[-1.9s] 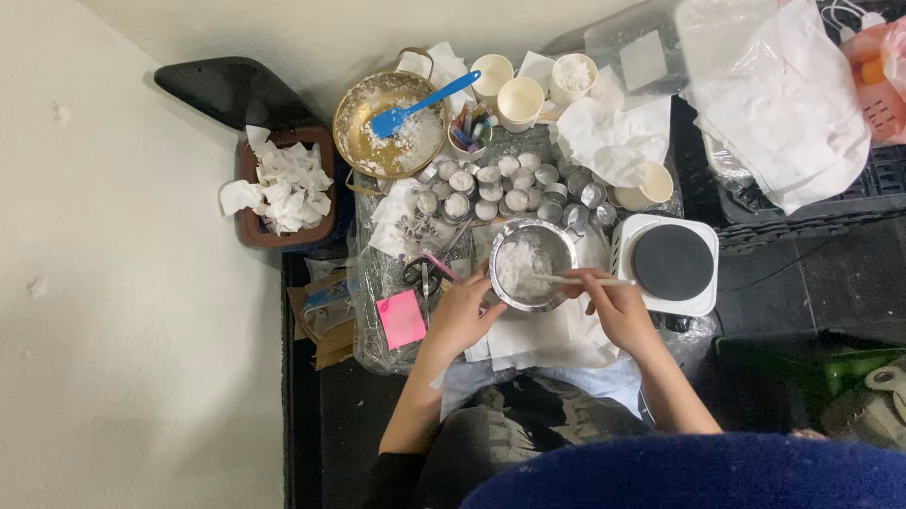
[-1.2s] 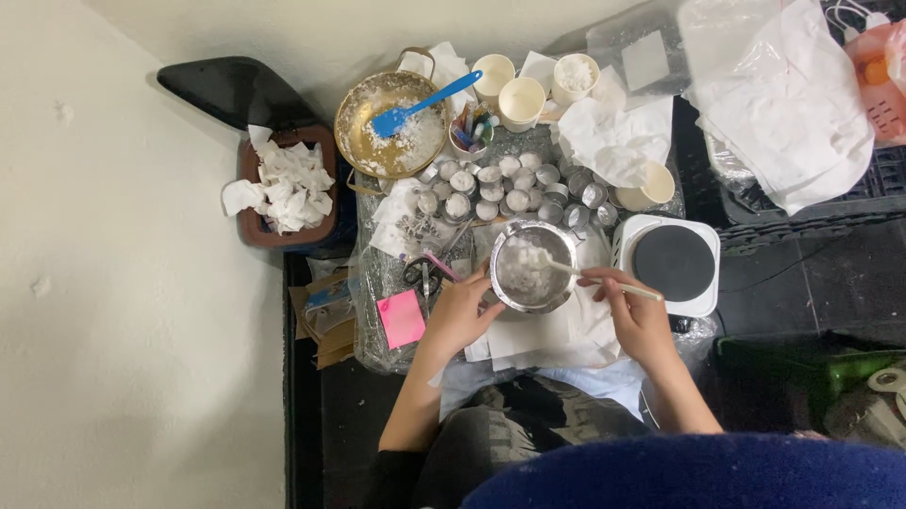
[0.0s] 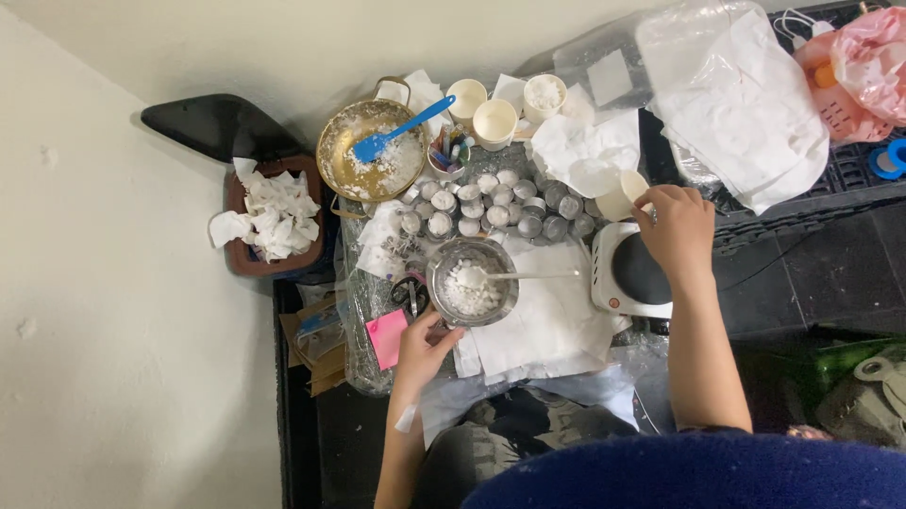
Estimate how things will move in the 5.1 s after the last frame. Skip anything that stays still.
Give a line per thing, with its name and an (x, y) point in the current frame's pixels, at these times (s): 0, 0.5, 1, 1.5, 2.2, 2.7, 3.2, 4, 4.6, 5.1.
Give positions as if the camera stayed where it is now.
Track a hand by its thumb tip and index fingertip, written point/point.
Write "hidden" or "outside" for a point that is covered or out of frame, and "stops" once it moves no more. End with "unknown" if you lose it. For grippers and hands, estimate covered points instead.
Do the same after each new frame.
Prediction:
small steel melting bowl: (471, 281) (439, 270) (501, 272) (500, 268) (453, 268) (453, 271) (470, 274) (488, 274) (468, 274) (455, 277)
long white plastic spoon: (521, 276) (483, 255) (553, 272) (548, 302) (572, 304) (555, 331) (566, 303) (541, 298) (569, 304) (584, 325)
paper cup: (624, 195) (517, 308) (516, 325) stops
left hand: (461, 333)/(456, 315) (436, 325)/(425, 304) (480, 319)/(466, 309) (483, 320)/(469, 314) (446, 321)/(434, 303) (447, 323)/(435, 303) (461, 325)/(451, 313) (477, 326)/(466, 312) (460, 326)/(448, 313) (448, 327)/(435, 314)
right hand: (636, 212)/(640, 208) (541, 325)/(538, 315) (570, 276)/(558, 275) (563, 306)/(547, 308) (606, 304)/(586, 308) (568, 351)/(557, 342) (586, 308)/(570, 300) (556, 296)/(536, 296) (602, 306)/(579, 305) (613, 327)/(592, 325)

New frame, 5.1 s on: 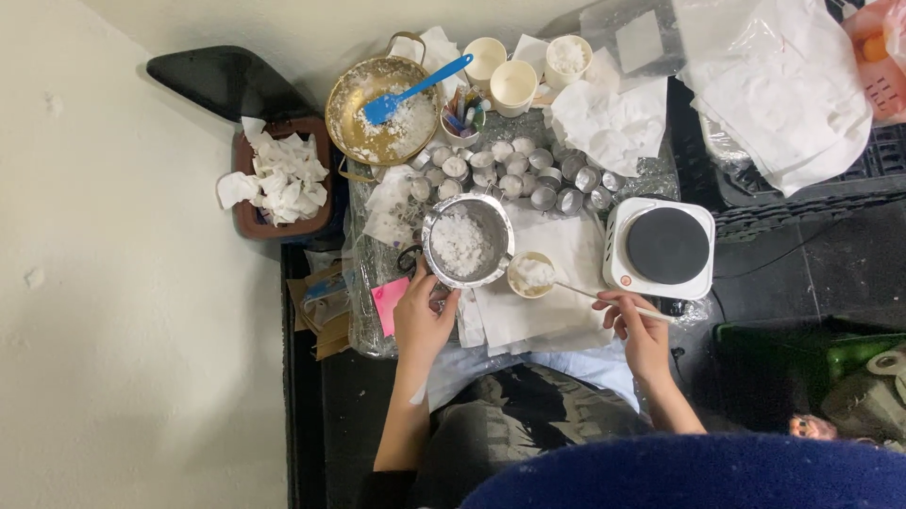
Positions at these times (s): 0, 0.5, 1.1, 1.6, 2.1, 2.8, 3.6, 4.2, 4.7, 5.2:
small steel melting bowl: (467, 240) (469, 244) (473, 243) (487, 245) (501, 251) (503, 247) (478, 245) (474, 246) (475, 247) (494, 253)
long white plastic spoon: (595, 296) (577, 300) (599, 293) (567, 277) (563, 261) (548, 278) (593, 287) (582, 303) (591, 302) (570, 271)
left hand: (458, 290)/(445, 277) (459, 293)/(446, 272) (461, 294)/(447, 286) (471, 297)/(460, 285) (477, 300)/(465, 290) (482, 298)/(470, 282) (463, 296)/(452, 281) (459, 297)/(445, 281) (460, 298)/(446, 291) (471, 304)/(458, 288)
right hand: (625, 299)/(603, 296) (585, 322)/(571, 306) (616, 299)/(600, 292) (589, 288)/(578, 274) (569, 275)/(557, 265) (571, 279)/(551, 274) (628, 289)/(605, 287) (593, 319)/(583, 306) (603, 319)/(594, 307) (594, 283)/(582, 274)

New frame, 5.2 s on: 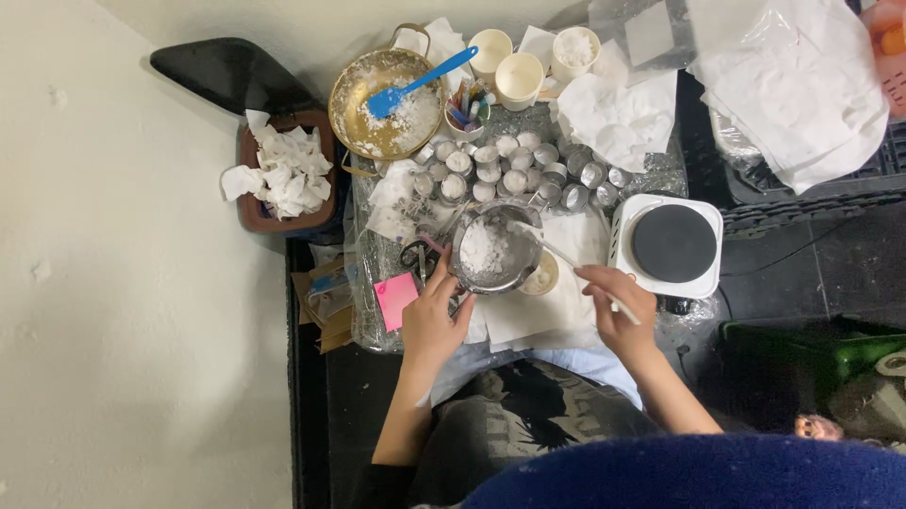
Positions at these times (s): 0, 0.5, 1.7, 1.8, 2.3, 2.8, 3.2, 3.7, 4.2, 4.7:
small steel melting bowl: (497, 246) (511, 240) (470, 239) (470, 239) (477, 240) (501, 246) (498, 244) (500, 245) (491, 241) (502, 230)
long white plastic spoon: (573, 264) (544, 280) (588, 299) (588, 299) (619, 287) (544, 266) (545, 275) (549, 268) (550, 275) (546, 283)
right hand: (597, 276)/(585, 268) (563, 290)/(544, 284) (601, 323)/(587, 306) (600, 324)/(588, 306) (646, 294)/(626, 286) (561, 277)/(550, 262) (557, 285)/(540, 268) (566, 292)/(545, 271) (557, 297)/(547, 281) (557, 294)/(542, 289)

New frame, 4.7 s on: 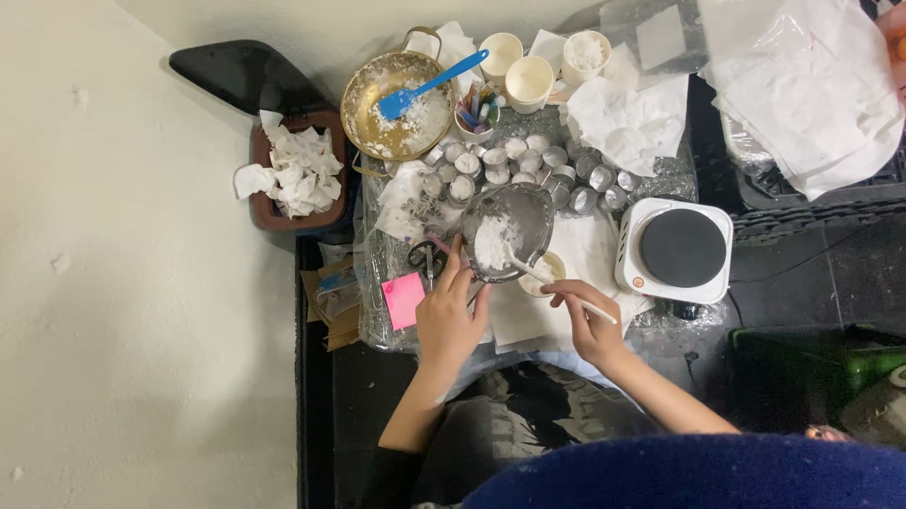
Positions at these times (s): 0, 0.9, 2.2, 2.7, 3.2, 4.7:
small steel melting bowl: (508, 232) (489, 237) (516, 240) (524, 244) (525, 237) (487, 238)
long white plastic spoon: (552, 286) (608, 292) (557, 279) (571, 272) (567, 286) (606, 308)
left hand: (485, 288)/(471, 277) (472, 289)/(456, 275) (487, 292)/(471, 281) (491, 294)/(474, 287) (495, 291)/(480, 281) (467, 287)/(451, 277)
right hand: (563, 296)/(548, 292) (639, 301)/(616, 295) (577, 296)/(565, 279) (588, 296)/(572, 277) (581, 301)/(569, 294) (614, 327)/(601, 311)

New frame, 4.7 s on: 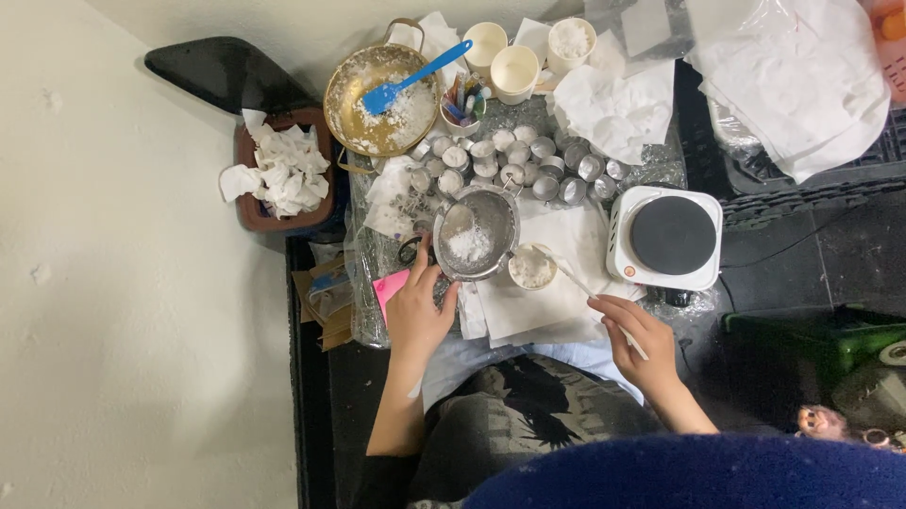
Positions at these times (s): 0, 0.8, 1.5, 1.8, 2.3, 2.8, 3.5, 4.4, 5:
small steel melting bowl: (476, 233) (489, 237) (511, 239) (514, 236) (505, 236) (476, 230) (475, 231) (461, 233) (483, 231)
long white plastic spoon: (596, 300) (575, 267) (553, 275) (543, 297) (553, 275) (599, 297) (592, 299) (593, 307) (615, 275)
left hand: (457, 283)/(441, 274) (466, 288)/(448, 277) (490, 292)/(473, 280) (497, 290)/(480, 278) (483, 291)/(467, 280) (462, 281)/(447, 265) (462, 283)/(446, 273) (451, 283)/(437, 269) (461, 282)/(442, 271)
right hand: (604, 319)/(591, 303) (592, 276)/(584, 256) (572, 301)/(562, 279) (551, 317)/(540, 299) (584, 285)/(562, 273) (624, 305)/(604, 292) (611, 320)/(598, 304) (617, 322)/(602, 310) (643, 288)/(633, 272)

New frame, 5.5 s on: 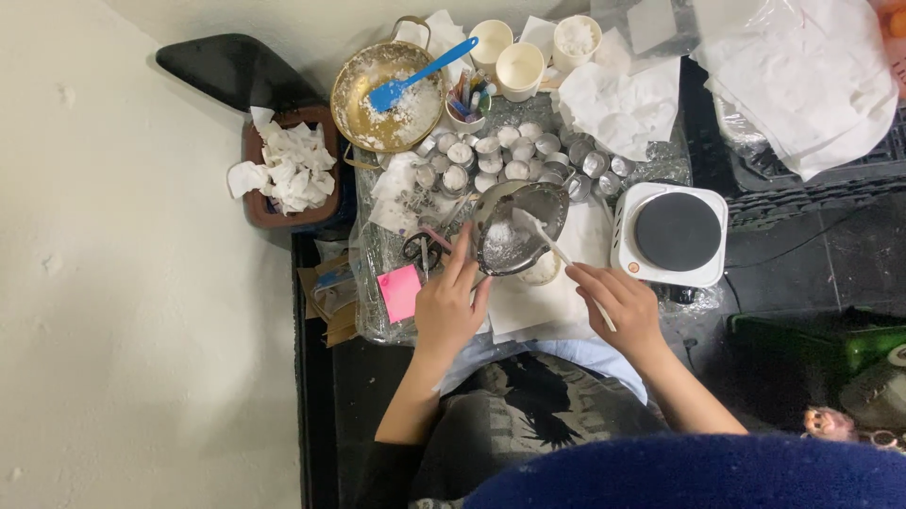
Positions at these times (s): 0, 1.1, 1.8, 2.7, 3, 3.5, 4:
small steel melting bowl: (520, 226) (528, 220) (518, 210) (480, 219) stops
long white plastic spoon: (566, 263) (580, 263) (554, 278) (609, 298) (596, 303) (599, 304) (563, 248)
left hand: (487, 282)/(471, 271) (491, 275)/(479, 269) (490, 267)/(481, 259) (463, 270)/(448, 259) stops
right hand: (582, 288)/(570, 266) (595, 287)/(583, 267) (568, 286)/(547, 277) (632, 309)/(611, 298) (613, 324)/(600, 309) (613, 325)/(600, 310) (586, 256)/(566, 248)

